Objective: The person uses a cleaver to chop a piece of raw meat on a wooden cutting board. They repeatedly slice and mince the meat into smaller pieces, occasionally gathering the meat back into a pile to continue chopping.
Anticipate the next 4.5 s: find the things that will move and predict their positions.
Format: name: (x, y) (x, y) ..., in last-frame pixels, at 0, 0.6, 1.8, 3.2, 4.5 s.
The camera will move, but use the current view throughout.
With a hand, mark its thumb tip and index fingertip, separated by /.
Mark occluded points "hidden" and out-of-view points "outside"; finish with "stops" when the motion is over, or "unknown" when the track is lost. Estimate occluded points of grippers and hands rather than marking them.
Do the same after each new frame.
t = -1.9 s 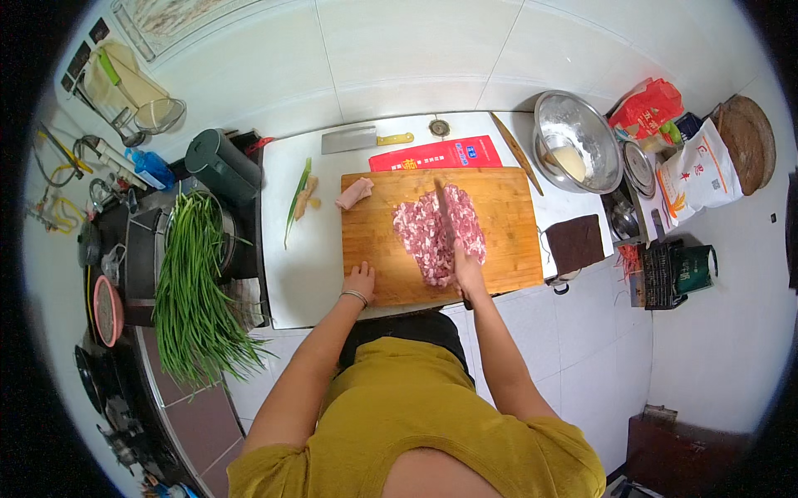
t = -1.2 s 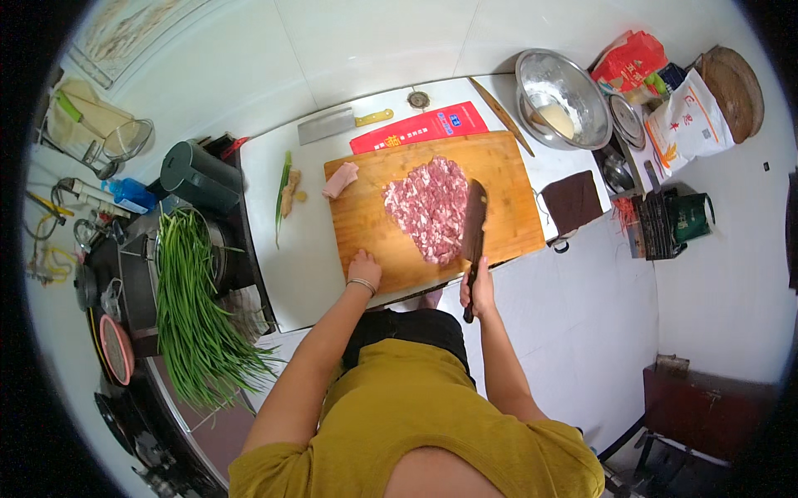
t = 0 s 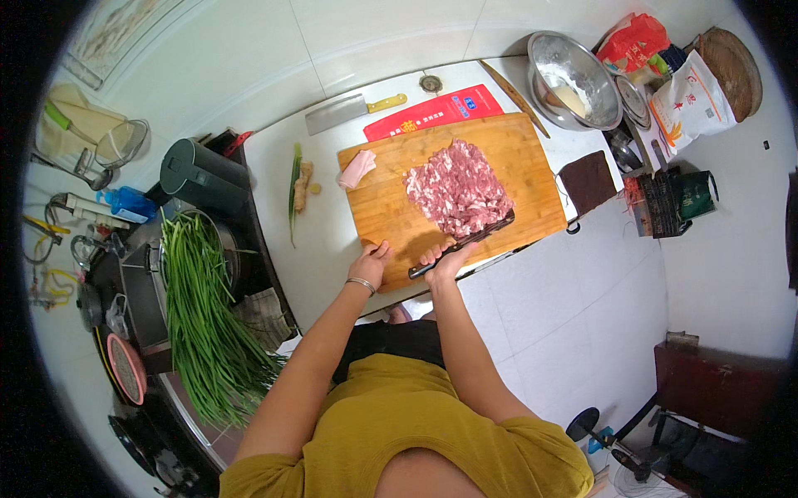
dark cleaver with black handle: (479, 233) (457, 185) (470, 164) (464, 191) (506, 163)
left hand: (378, 264)/(390, 251) (380, 262)/(389, 251) (391, 271)/(386, 248) stops
right hand: (481, 245)/(449, 251) (454, 200)/(445, 213) (491, 196)/(491, 206) (488, 212)/(490, 228) (509, 202)/(502, 216)

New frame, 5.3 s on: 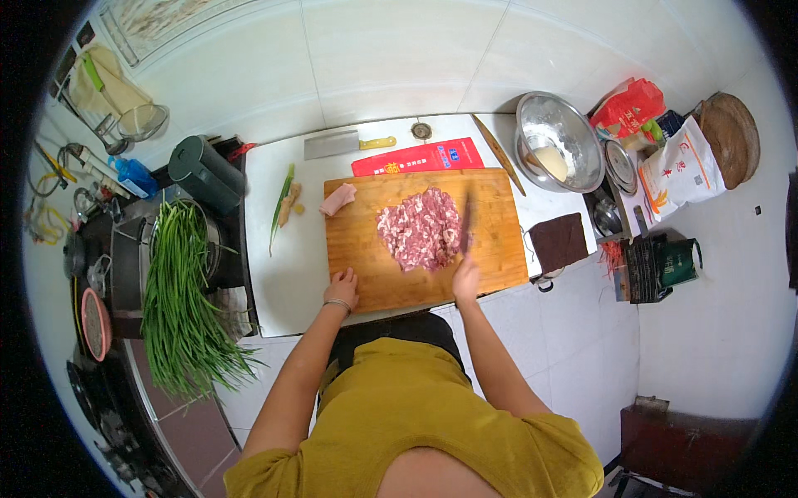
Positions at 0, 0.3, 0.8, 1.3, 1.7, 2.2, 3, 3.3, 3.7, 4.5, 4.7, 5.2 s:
dark cleaver with black handle: (466, 224) (473, 209) (444, 238) (460, 227) (464, 229) (499, 215) (484, 228) (473, 207) (452, 204) (420, 212) (394, 247) (413, 213)
right hand: (461, 254)/(456, 268) (479, 242)/(465, 265) (459, 256)/(458, 271) (471, 252)/(464, 271) (474, 251)/(468, 273) (503, 249)/(486, 271) (482, 256)/(472, 275) (478, 244)/(465, 263) (459, 244)/(452, 259) (430, 252)/(424, 266) (416, 264)/(420, 278) (428, 247)/(427, 261)

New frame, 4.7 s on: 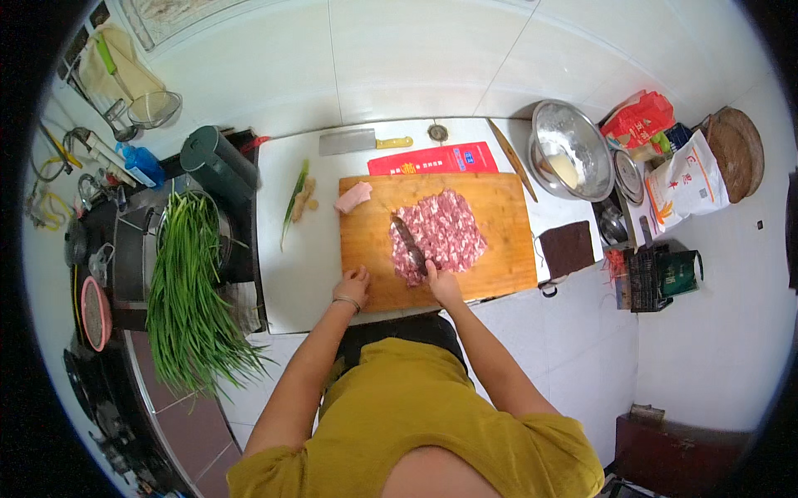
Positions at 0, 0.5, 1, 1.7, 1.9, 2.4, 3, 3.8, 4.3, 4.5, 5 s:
dark cleaver with black handle: (410, 247) (433, 214) (430, 217) (418, 202) (402, 230) (417, 197) (417, 232) (435, 236) (436, 214) (448, 226) (446, 228)
right hand: (432, 265)/(435, 279) (446, 249)/(443, 262) (433, 251)/(433, 265) (429, 240)/(427, 253) (420, 251)/(425, 263) (432, 233)/(429, 245) (442, 249)/(442, 263) (450, 254)/(449, 270) (451, 244)/(449, 259) (451, 254)/(451, 261) (459, 249)/(460, 265)

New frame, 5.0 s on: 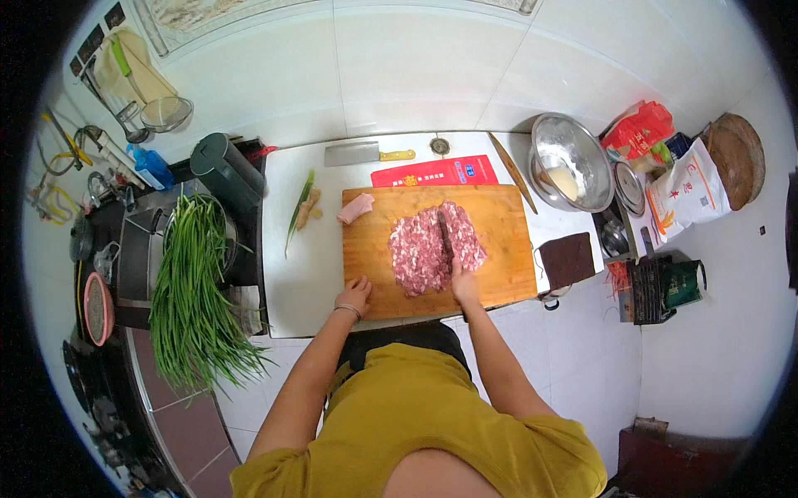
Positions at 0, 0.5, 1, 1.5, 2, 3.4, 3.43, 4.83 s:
dark cleaver with black handle: (445, 238) (457, 215) (460, 227) (438, 240) (441, 228) (430, 243) (429, 238) (449, 243)
right hand: (457, 259)/(459, 275) (468, 250)/(463, 264) (461, 259)/(458, 271) (449, 263)/(452, 276) (456, 254)/(455, 269) (446, 261)/(447, 277) (446, 257)/(447, 273) (444, 277)/(442, 289)

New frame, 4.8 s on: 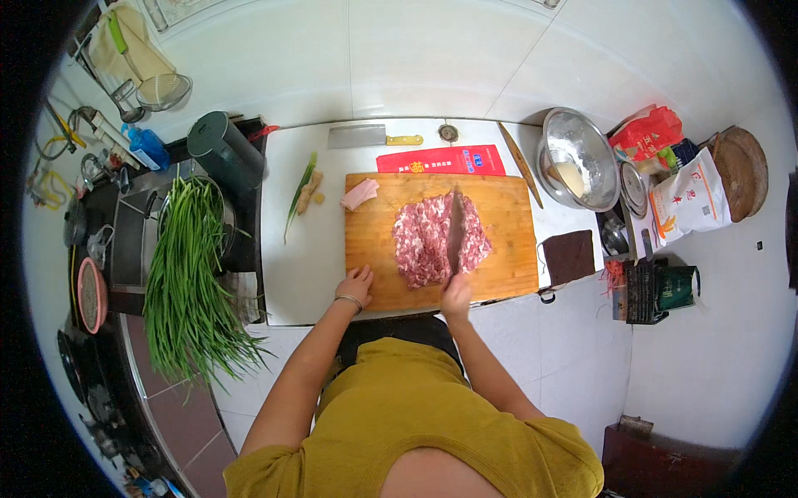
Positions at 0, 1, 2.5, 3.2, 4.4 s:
dark cleaver with black handle: (455, 234) (436, 237) (413, 297) (464, 213) (459, 218)
right hand: (449, 269)/(445, 280) (441, 277)/(437, 289) (429, 319)/(446, 321) (488, 235)/(489, 260) (471, 248)/(469, 260)

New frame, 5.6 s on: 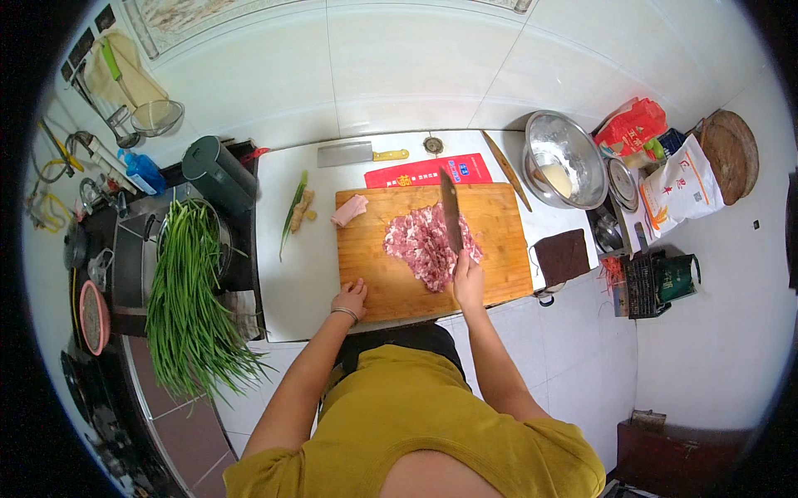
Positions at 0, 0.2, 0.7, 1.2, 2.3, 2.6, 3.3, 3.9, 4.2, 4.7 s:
dark cleaver with black handle: (451, 213) (433, 247) (445, 222) (459, 212) (451, 208) (440, 233) (436, 250) (452, 221) (435, 219) (438, 218)
right hand: (459, 256)/(455, 269) (448, 264)/(451, 278) (458, 253)/(457, 267) (457, 256)/(454, 265) (459, 251)/(455, 258) (454, 256)/(453, 269) (449, 268)/(451, 275) (449, 263)/(447, 270) (447, 257)/(448, 265) (441, 256)/(439, 266)

